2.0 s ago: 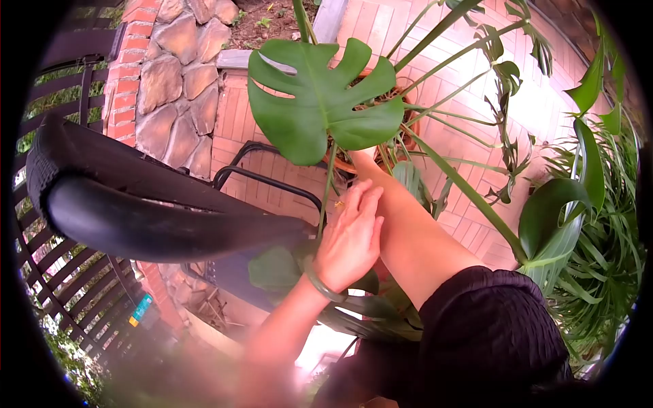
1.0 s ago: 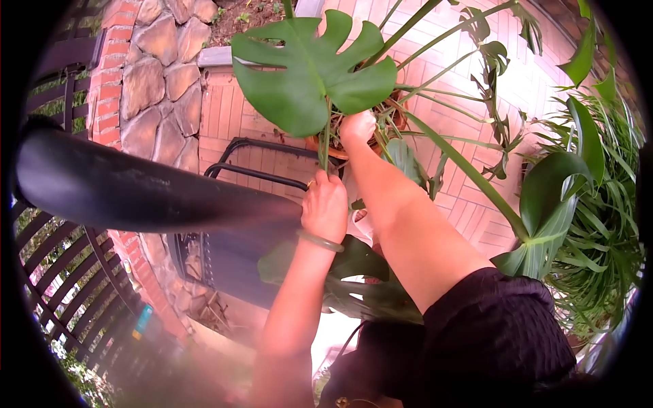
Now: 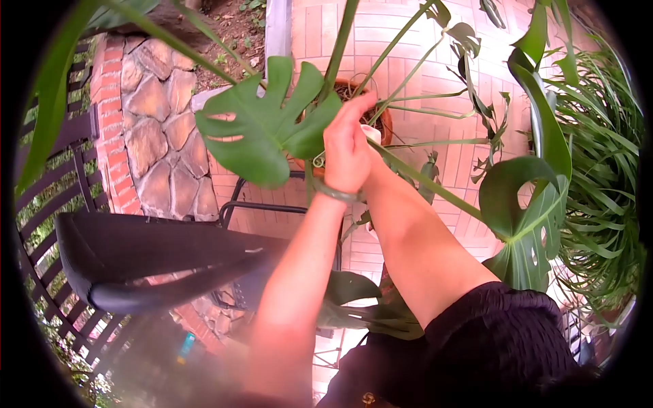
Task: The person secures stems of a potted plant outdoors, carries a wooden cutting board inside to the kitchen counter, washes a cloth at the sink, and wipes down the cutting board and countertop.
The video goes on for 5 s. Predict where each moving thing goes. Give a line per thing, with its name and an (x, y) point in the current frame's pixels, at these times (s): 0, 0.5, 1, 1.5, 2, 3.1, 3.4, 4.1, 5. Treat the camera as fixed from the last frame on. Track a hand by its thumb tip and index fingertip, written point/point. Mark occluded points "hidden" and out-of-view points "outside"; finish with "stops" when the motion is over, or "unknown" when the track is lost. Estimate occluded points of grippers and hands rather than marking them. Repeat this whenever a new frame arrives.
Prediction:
potted monstera plant: (342, 120) (366, 110) (362, 113) (348, 126) (351, 125) (334, 115) (334, 115) (334, 115) (318, 101)
left hand: (359, 121)/(371, 98) (405, 66)/(393, 50) (388, 66)/(385, 74) (379, 96)/(374, 105) (373, 93)/(375, 85) (320, 142)/(315, 135) (302, 92)/(300, 82) (335, 71)/(330, 65) (248, 62)/(264, 78)
right hand: (352, 125)/(352, 125) (351, 122)/(350, 123) (354, 122)/(353, 121) (348, 113)/(345, 111) (353, 147)/(355, 151) (355, 137)/(356, 140) (355, 111)/(349, 110) (344, 94)/(342, 96) (318, 112)/(319, 112)

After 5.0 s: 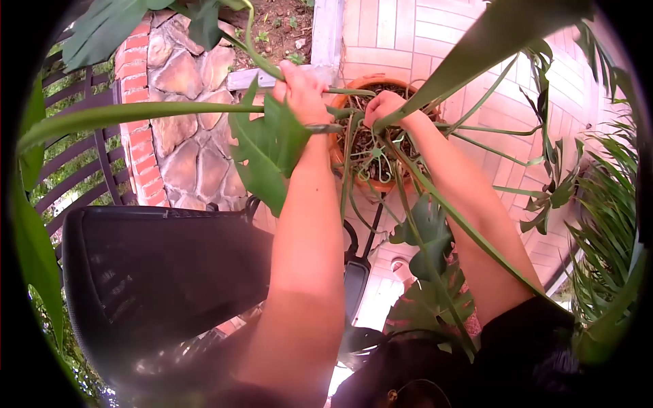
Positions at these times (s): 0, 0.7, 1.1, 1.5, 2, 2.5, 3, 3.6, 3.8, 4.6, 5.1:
potted monstera plant: (375, 124) (375, 128) (378, 131) (379, 128) (385, 137) (382, 131) (381, 128) (380, 132) (379, 133) (383, 123) (385, 122)
left hand: (284, 60)/(306, 83) (285, 144)/(313, 162) (313, 147)/(329, 159) (329, 148)/(319, 129) (331, 140)/(320, 120) (330, 145)/(321, 133) (330, 164)/(327, 158) (338, 175)/(341, 169) (335, 174)/(339, 168) (331, 166)/(319, 159) (312, 112)/(309, 110)
right hand: (370, 124)/(371, 124) (371, 113)/(373, 116) (370, 112)/(374, 114) (380, 106)/(378, 107) (388, 176)/(386, 174) (360, 155)/(359, 154) (355, 147)/(359, 150) (358, 151)/(359, 152) (357, 152)/(358, 153) (362, 138)/(362, 139) (360, 135)/(360, 136)

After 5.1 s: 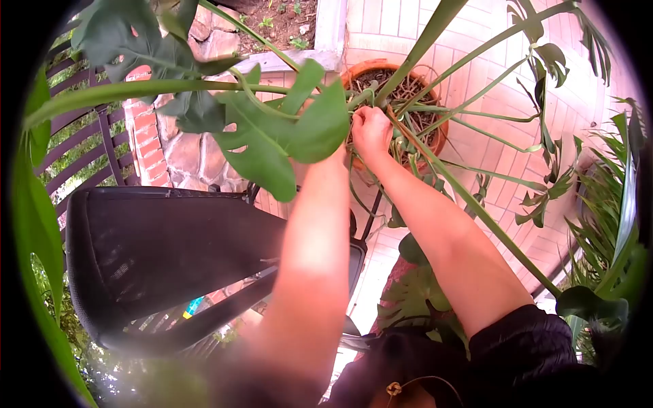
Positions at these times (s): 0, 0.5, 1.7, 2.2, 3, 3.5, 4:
potted monstera plant: (383, 104) (386, 110) stops
left hand: (309, 92)/(307, 91) (315, 120)/(319, 124) (306, 125)/(310, 120) (319, 112)/(324, 109) (323, 119)/(328, 112) (324, 119)/(318, 109) (362, 157)/(354, 150)
right hand: (358, 116)/(358, 118) (353, 114)/(355, 116) (340, 135)/(338, 132) (353, 146)/(352, 138) (363, 135)/(362, 131) (364, 125)/(364, 124) (359, 123)/(358, 121)

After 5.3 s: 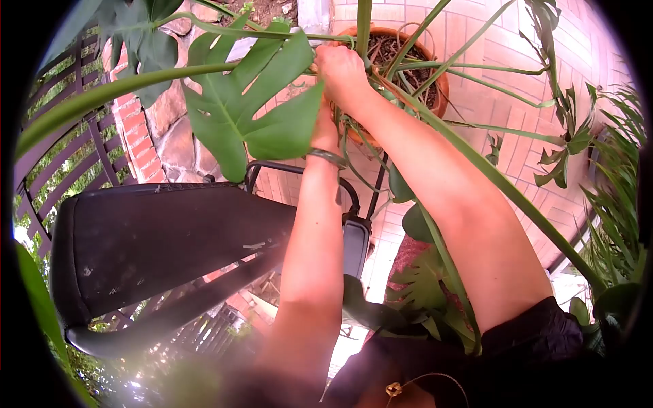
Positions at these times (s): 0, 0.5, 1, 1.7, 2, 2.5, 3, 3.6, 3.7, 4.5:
left hand: (319, 89)/(331, 92) (293, 82)/(296, 79) (312, 88)/(300, 87) (331, 85)/(326, 83) (328, 98)/(317, 95) (283, 62)/(279, 59) (295, 78)/(285, 72) (305, 81)/(295, 72) (303, 80)/(293, 73) (326, 89)/(322, 87)
right hand: (324, 62)/(325, 63) (316, 66)/(317, 66) (333, 89)/(333, 83) (332, 70)/(333, 67) (323, 72)/(325, 70) (320, 64)/(325, 63) (321, 75)/(325, 76) (313, 72)/(318, 73) (316, 75)/(321, 76) (325, 79)/(327, 67)

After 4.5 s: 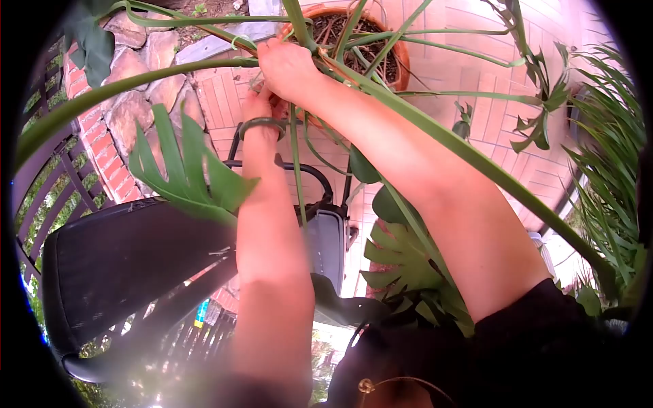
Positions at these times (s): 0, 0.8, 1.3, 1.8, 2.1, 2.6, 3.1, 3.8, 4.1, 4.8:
potted monstera plant: (324, 57) (329, 50) (331, 52) (329, 51) (328, 51) (337, 46) (328, 51) (326, 57) stops
green plant support clip: (251, 55) (265, 78) (265, 78) (264, 75) (265, 81) hidden hidden hidden hidden hidden
left hand: (273, 78)/(270, 77) (284, 89)/(270, 88) (293, 96)/(278, 97) (295, 87)/(291, 85) (298, 93)/(292, 91) (306, 85)/(296, 82) (304, 89)/(295, 88) (296, 99)/(285, 89) (297, 97)/(289, 84) (259, 82)/(253, 80)
right hand: (269, 68)/(269, 55) (302, 91)/(305, 89) (309, 98)/(314, 98) (301, 98)/(309, 97) (299, 72)/(300, 77) (334, 61)/(332, 62) (332, 59)/(326, 52) (362, 127)/(349, 113) (354, 126)/(342, 109) (361, 119)/(350, 108)

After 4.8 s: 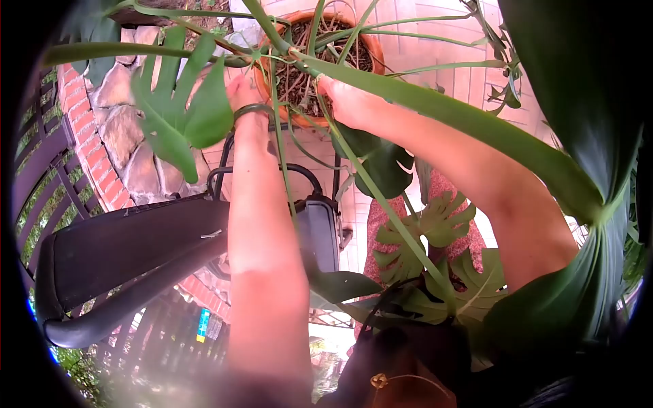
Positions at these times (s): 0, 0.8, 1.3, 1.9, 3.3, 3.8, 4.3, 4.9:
potted monstera plant: (301, 59) (306, 62) (322, 73) (322, 73) (322, 73) hidden hidden hidden
left hand: (244, 78)/(239, 78) (299, 111)/(285, 96) outside (422, 351)/(421, 343) (424, 396)/(422, 394) outside outside outside
right hand: (337, 100)/(326, 91) (452, 162)/(444, 147) (544, 200)/(544, 193) (494, 322)/(492, 310) (456, 303)/(454, 297) (373, 343)/(370, 340) (363, 356)/(361, 353) (362, 359)/(361, 357)

